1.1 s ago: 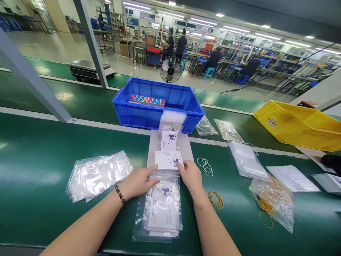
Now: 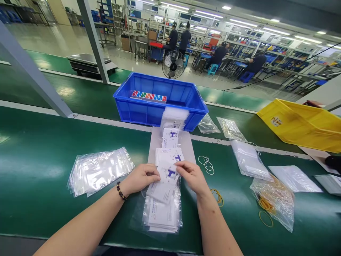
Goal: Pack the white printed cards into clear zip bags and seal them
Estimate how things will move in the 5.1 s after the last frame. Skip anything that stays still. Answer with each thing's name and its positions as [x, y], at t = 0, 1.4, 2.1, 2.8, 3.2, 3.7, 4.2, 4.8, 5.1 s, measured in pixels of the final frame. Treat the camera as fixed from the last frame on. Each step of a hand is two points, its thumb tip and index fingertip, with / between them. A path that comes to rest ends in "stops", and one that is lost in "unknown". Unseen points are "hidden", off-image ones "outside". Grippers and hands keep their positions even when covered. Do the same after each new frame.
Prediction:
white printed card: [164, 183] [165, 206] stops
clear zip bag: hidden [101, 167] [159, 193] [158, 195] [160, 193] [163, 199] [162, 203] [162, 206] [159, 210]
white printed card: hidden [170, 157] [170, 157] [170, 157] [170, 157] [170, 157] [175, 157] [177, 165] [183, 163]
left hand: [161, 176]/[159, 182] [134, 162]/[131, 171] [164, 180]/[156, 186] [164, 173]/[158, 180] [158, 164]/[152, 173] [158, 178]/[152, 182] [160, 179]/[159, 183] [164, 184]/[163, 187] [166, 191]/[165, 195]
right hand: [176, 167]/[173, 168] [175, 166]/[174, 163] [165, 172]/[160, 166] [168, 170]/[168, 179] [165, 173]/[162, 171] [174, 172]/[175, 177] [189, 156]/[190, 153] [192, 156]/[191, 155] [202, 156]/[199, 155]

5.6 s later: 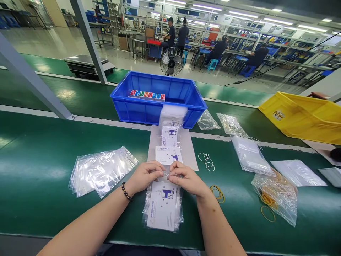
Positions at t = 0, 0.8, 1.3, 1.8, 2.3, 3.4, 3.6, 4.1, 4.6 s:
clear zip bag: hidden hidden hidden [111, 170] [142, 170] [156, 193] [157, 192] [153, 202] [144, 204]
left hand: [164, 173]/[164, 176] [165, 174]/[162, 177] [149, 158]/[150, 159] [121, 166]/[113, 173] [136, 178]/[130, 185] [162, 173]/[154, 180] [159, 170]/[152, 177] [156, 176]/[156, 177] [161, 169]/[153, 180]
right hand: [169, 178]/[170, 183] [167, 173]/[168, 177] [175, 170]/[175, 172] [178, 169]/[177, 169] [159, 167]/[154, 168] [167, 168]/[165, 174] [164, 168]/[164, 166] [164, 180]/[165, 185] [168, 170]/[160, 163]

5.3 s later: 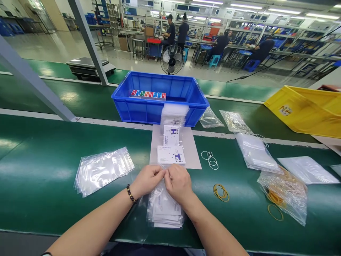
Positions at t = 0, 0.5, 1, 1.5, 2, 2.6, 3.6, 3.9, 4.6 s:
clear zip bag: [152, 201] [149, 202] [152, 202] [158, 203] [160, 199] [160, 202] [157, 202] [158, 201] [160, 201]
white printed card: [171, 155] [171, 155] [171, 155] [171, 155] [172, 152] [173, 166] [158, 209] [160, 210] [160, 214]
white printed card: hidden hidden hidden hidden hidden [166, 153] [175, 154] [168, 173] [167, 182]
left hand: [164, 172]/[155, 180] [160, 170]/[154, 177] [161, 177]/[158, 183] [154, 183]/[151, 188] [157, 183]/[155, 187] [157, 179]/[155, 185] [156, 175]/[154, 180] [158, 175]/[156, 180] [159, 177]/[158, 182]
right hand: [171, 168]/[170, 176] [168, 172]/[163, 171] [166, 184]/[164, 174] [179, 206]/[179, 208] [179, 155]/[181, 147] [186, 153]/[185, 152] [190, 151]/[191, 148] [181, 160]/[178, 159] [175, 165]/[173, 165]

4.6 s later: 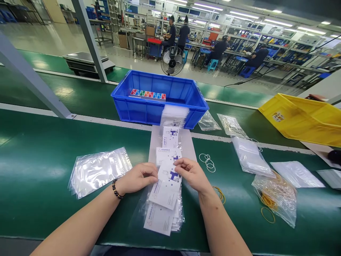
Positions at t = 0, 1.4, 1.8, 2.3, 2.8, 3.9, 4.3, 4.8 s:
stack of bagged cards: [170, 212] [170, 212] [170, 212] [170, 212] [163, 213] [176, 249] [170, 224] [179, 207]
white printed card: [159, 217] [162, 203] hidden hidden hidden hidden hidden hidden
white printed card: [167, 185] [162, 201] [160, 206] [163, 209] [162, 215] hidden hidden hidden
left hand: [158, 179]/[157, 184] [159, 169]/[155, 174] [160, 174]/[159, 180] [162, 175]/[158, 182] [159, 180]/[154, 173] [162, 199]/[163, 194] [160, 194]/[159, 183] [164, 198]/[164, 187]
right hand: [175, 168]/[173, 167] [170, 172]/[172, 180] [165, 175]/[167, 182] [165, 175]/[175, 184] [169, 182]/[169, 187] [178, 201]/[178, 205] [170, 205]/[180, 175] [172, 198]/[170, 186]

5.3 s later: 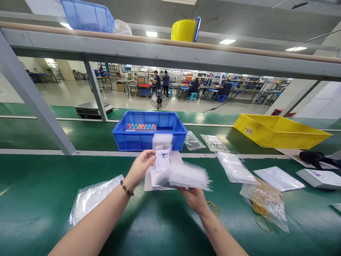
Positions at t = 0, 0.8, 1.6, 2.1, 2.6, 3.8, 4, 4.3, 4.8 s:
stack of bagged cards: [184, 177] [164, 153] [163, 147] stops
clear zip bag: hidden hidden hidden hidden [104, 196] [168, 215] [164, 219] [153, 224] [149, 206]
left hand: [155, 158]/[155, 154] [157, 150]/[155, 153] [150, 138]/[155, 136] [146, 132]/[149, 134] [114, 185]/[110, 194] [147, 207]/[143, 212] [143, 208]/[141, 215] [154, 213]/[151, 219] [159, 187]/[154, 198]
right hand: [177, 186]/[176, 182] [166, 160]/[165, 157] [168, 142]/[171, 136] [173, 135]/[177, 136] [178, 169]/[178, 164] [174, 192]/[172, 197] [175, 195]/[169, 195] [157, 199]/[158, 205] [160, 196]/[156, 193]

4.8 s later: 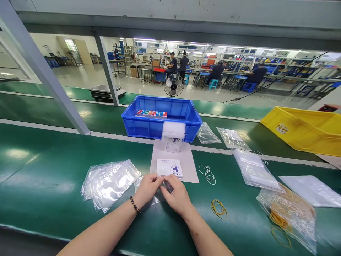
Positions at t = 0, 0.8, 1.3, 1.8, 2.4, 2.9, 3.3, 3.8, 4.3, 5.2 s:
clear zip bag: [152, 193] [152, 199] [150, 213] [152, 213] [149, 217] [163, 220] [154, 212] [159, 221] stops
white printed card: [169, 167] [169, 167] [169, 167] [169, 167] [169, 167] [169, 167] [169, 167] [172, 166] [174, 175] [165, 195]
left hand: [164, 177]/[158, 187] [159, 176]/[156, 182] [157, 185]/[147, 192] [164, 177]/[157, 187] [162, 181]/[154, 188] [160, 194]/[158, 202] [159, 187]/[155, 193] [157, 193]/[156, 198] stops
right hand: [164, 185]/[160, 182] [166, 187]/[162, 189] [173, 184]/[167, 177] [164, 184]/[160, 180] [168, 180]/[166, 178] [170, 190]/[164, 196] [171, 194]/[175, 203] [181, 168]/[182, 162] [183, 166]/[182, 165] [173, 179]/[173, 180]

